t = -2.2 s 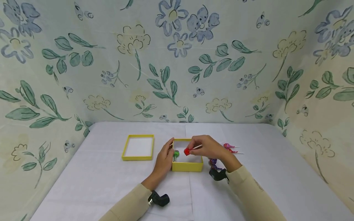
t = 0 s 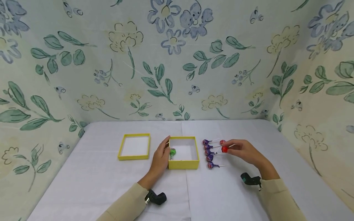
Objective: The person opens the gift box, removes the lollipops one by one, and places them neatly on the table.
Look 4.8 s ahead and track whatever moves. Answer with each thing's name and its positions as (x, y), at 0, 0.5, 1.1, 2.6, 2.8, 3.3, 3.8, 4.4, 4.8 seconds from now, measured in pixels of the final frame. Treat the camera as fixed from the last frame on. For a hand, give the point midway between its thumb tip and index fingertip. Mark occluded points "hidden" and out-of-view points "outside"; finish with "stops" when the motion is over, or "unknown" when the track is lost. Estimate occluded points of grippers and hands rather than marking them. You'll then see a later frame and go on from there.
right hand: (227, 149) (231, 150) (231, 153) (232, 152) (232, 151) (229, 149) (218, 149) (202, 146) (192, 143)

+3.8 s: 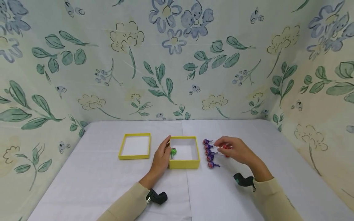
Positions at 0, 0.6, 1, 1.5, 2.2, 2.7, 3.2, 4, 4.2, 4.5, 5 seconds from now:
green lollipop: (174, 151) (174, 151) (174, 151) (174, 151) (174, 151) (174, 151) (174, 152) (175, 148) (176, 147) (176, 145) (179, 142)
right hand: (219, 148) (203, 145) (192, 142) (181, 143) (175, 148) (175, 150) (176, 151) (177, 148) (178, 147) (179, 145) (181, 141)

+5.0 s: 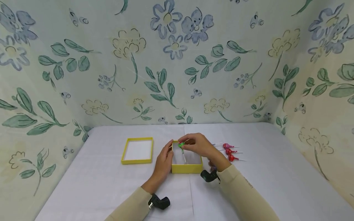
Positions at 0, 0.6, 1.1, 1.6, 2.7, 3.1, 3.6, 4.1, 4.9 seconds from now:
green lollipop: (181, 145) (193, 145) (205, 146) (216, 149) (230, 157) (232, 160) stops
right hand: (183, 145) (194, 144) (206, 147) (217, 149) (232, 157) (234, 161) stops

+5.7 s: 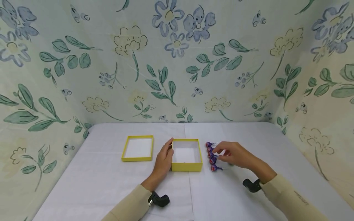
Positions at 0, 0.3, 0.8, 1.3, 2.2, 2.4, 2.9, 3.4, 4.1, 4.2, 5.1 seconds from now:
pink lollipop: hidden hidden hidden hidden hidden hidden hidden (183, 161) (184, 153) (187, 151) (225, 161)
right hand: (218, 157) (210, 156) (197, 155) (192, 159) (188, 165) (187, 165) (187, 165) (186, 161) (188, 154) (190, 152) (229, 163)

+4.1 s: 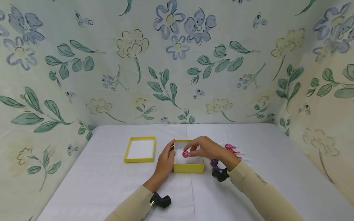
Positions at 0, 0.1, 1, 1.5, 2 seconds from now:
pink lollipop: (185, 154) (188, 152) (226, 162) (234, 169) hidden
right hand: (189, 155) (192, 153) (231, 164) (239, 170) unknown

